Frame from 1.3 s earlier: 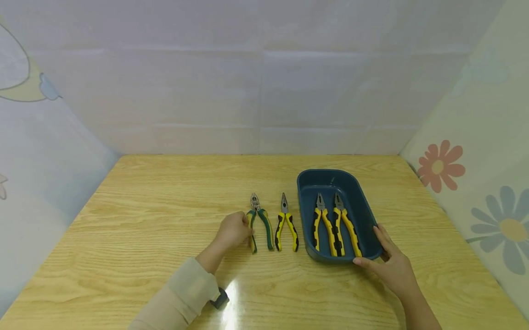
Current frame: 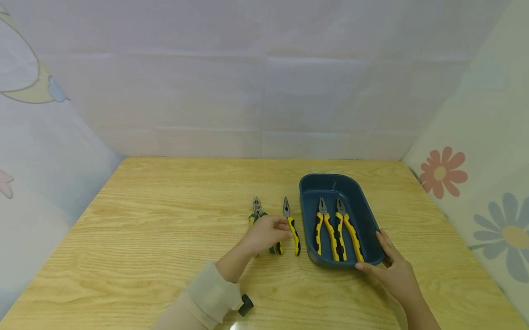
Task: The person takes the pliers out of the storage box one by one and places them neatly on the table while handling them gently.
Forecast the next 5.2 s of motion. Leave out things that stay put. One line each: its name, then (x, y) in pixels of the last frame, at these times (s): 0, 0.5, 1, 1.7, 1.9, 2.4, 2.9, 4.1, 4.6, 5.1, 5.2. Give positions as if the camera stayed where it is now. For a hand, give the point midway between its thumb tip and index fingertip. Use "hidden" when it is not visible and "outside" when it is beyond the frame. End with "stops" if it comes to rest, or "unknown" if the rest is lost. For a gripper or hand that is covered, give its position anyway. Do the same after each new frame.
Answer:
left hand: (297, 228) (310, 229) (321, 230) (329, 230) (330, 229) (336, 229) (340, 233) (337, 241) (337, 236) (338, 241) (338, 241)

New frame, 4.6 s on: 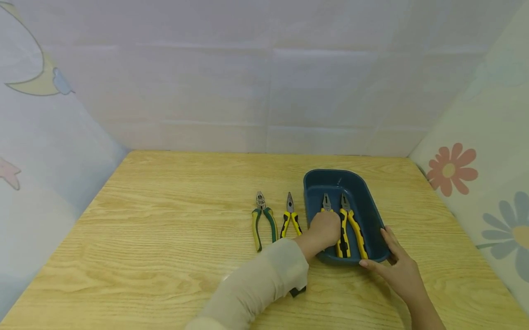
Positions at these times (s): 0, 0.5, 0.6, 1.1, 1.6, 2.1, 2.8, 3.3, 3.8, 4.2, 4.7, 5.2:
yellow and black combination pliers: (327, 209) (327, 212) (328, 211) (327, 212) (333, 212) (335, 212) (335, 211) (336, 207) (335, 202) (333, 198) stops
left hand: (341, 233) (341, 237) (341, 238) (340, 239) (339, 232) (340, 238) (340, 233) (336, 222) (336, 217) (333, 211) (332, 209) (329, 213)

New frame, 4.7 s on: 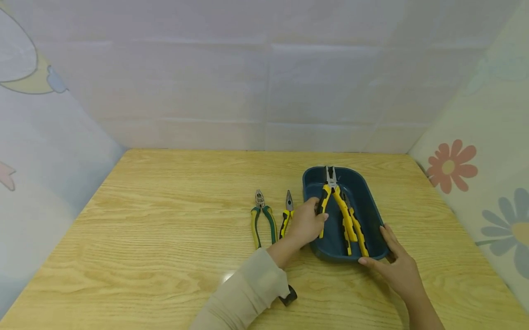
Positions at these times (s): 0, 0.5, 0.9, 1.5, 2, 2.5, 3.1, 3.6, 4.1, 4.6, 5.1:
yellow and black combination pliers: (333, 195) (331, 198) (327, 198) (323, 200) (314, 203) (306, 205) (298, 206) (289, 208) (283, 210) (275, 208) (263, 208)
left hand: (331, 208) (328, 212) (324, 211) (320, 213) (314, 215) (305, 216) (297, 218) (289, 220) (281, 221) (272, 220) (263, 221)

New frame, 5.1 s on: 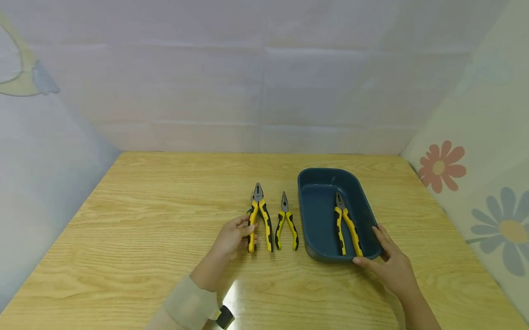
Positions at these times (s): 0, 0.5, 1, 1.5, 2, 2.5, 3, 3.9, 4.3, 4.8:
yellow and black combination pliers: (259, 209) (250, 211) (242, 212) (238, 212) (236, 214) stops
left hand: (258, 222) (249, 223) (241, 224) (237, 224) (235, 225) (235, 226) stops

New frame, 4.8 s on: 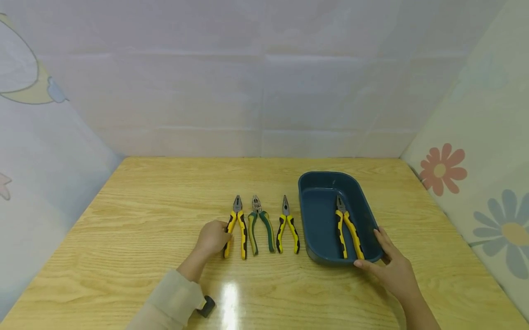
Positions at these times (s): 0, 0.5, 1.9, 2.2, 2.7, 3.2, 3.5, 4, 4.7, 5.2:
left hand: (235, 233) (233, 236) (266, 226) (274, 226) (290, 224) (305, 225) (312, 224) (330, 224) (346, 226) (348, 226)

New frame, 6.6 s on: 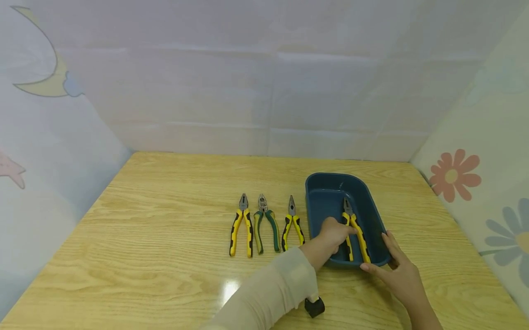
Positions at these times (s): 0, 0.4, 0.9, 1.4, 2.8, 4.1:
yellow and black combination pliers: (350, 220) (350, 220) (351, 219) (352, 219) (355, 220) (349, 205)
left hand: (356, 228) (349, 225) (347, 226) (360, 232) (364, 239) (357, 224)

